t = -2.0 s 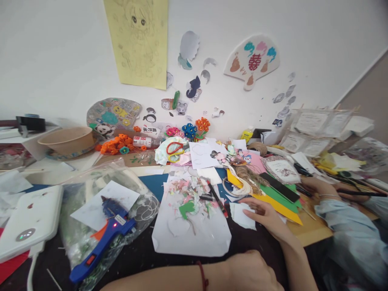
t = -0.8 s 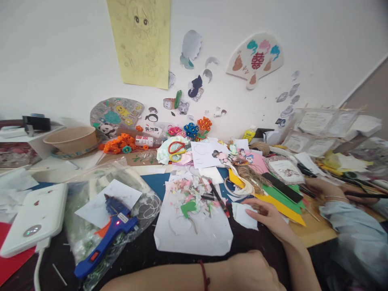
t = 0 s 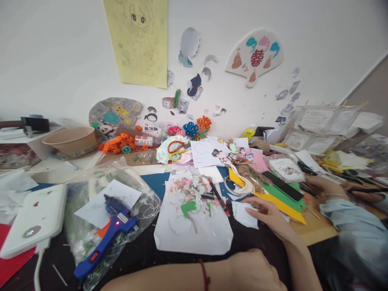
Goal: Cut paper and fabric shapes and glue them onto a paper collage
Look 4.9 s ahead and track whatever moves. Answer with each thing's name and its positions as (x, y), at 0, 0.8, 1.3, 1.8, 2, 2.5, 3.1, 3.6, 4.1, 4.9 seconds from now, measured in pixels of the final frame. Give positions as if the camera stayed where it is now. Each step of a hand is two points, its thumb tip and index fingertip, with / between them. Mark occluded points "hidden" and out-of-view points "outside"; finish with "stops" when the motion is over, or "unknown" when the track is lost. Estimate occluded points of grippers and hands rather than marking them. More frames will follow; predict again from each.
left hand: (276, 282)/(266, 288) (276, 282)/(267, 286) (277, 284)/(267, 286) (274, 284)/(273, 281) (282, 290)/outside (168, 217)/(168, 232) (161, 232)/(164, 241) (160, 232)/(163, 242) (161, 229)/(163, 242) (158, 234)/(162, 251)
right hand: (246, 208)/(243, 204) (246, 208)/(243, 203) (259, 196)/(258, 191) (262, 197)/(275, 209) (251, 186)/(263, 199) (193, 208)/(181, 210) (267, 231)/(266, 250) (236, 183)/(232, 172) (226, 177)/(219, 176) (204, 160)/(201, 153)

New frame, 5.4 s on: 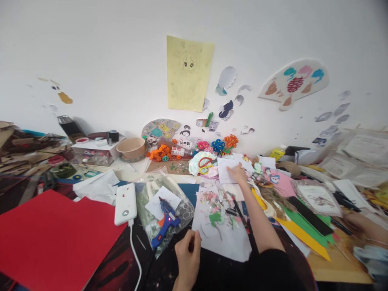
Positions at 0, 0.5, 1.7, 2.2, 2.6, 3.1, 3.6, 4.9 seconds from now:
white sheet with cloud outlines: (231, 169) (228, 168) (285, 153) (283, 146) (295, 140) (299, 141) (292, 141) (276, 142)
scissors with red and yellow handles: (207, 164) (207, 164) (207, 164) (212, 163) (206, 163) (205, 149) (217, 145) (221, 161)
left hand: (197, 233)/(198, 246) (197, 234)/(199, 247) (275, 149)/(263, 152) (221, 161)/(220, 161) (212, 166)/(209, 161) (213, 154)/(210, 156) (246, 148)/(235, 150) (232, 169)/(226, 161)
right hand: (227, 167)/(239, 163) (239, 159)/(239, 159) (304, 164)/(309, 141) (286, 155)/(286, 153) (295, 151)/(294, 157) (303, 151)/(299, 151) (297, 152)/(295, 154) (281, 154)/(279, 161)

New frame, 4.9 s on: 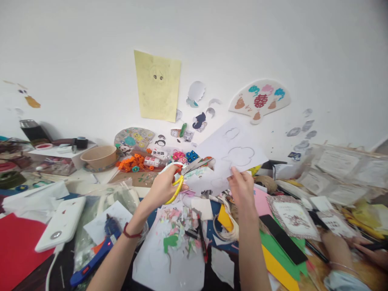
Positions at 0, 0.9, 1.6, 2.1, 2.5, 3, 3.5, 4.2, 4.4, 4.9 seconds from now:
white sheet with cloud outlines: (229, 155) (216, 156) (221, 161) (224, 162) (220, 161) (216, 166) (208, 165) (206, 162) (203, 162) (202, 165)
scissors with red and yellow handles: (184, 173) (183, 174) (178, 172) (180, 171) (176, 173) (180, 174) (178, 172) (186, 176) stops
left hand: (185, 183)/(181, 174) (182, 182)/(178, 172) (180, 182)/(174, 171) (181, 180)/(174, 175) (178, 180)/(165, 182) (181, 181)/(170, 180) (181, 179)/(170, 170) (191, 181)/(180, 178) (195, 182)/(185, 181) (195, 179)/(186, 180)
right hand: (232, 167)/(232, 175) (216, 171)/(223, 184) (216, 175)/(217, 180) (219, 175)/(223, 185) (216, 177)/(220, 179) (218, 185)/(220, 177) (217, 174)/(216, 171) (208, 171)/(207, 166) (204, 172)/(204, 166) (198, 178)/(201, 163)

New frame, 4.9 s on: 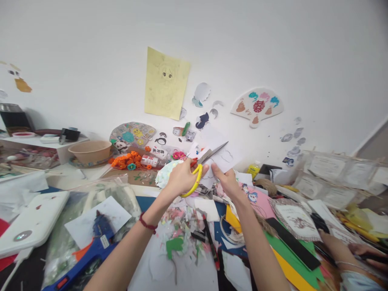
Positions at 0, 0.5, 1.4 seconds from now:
left hand: (207, 166)/(196, 170) (212, 171)/(199, 170) (206, 169)/(192, 177)

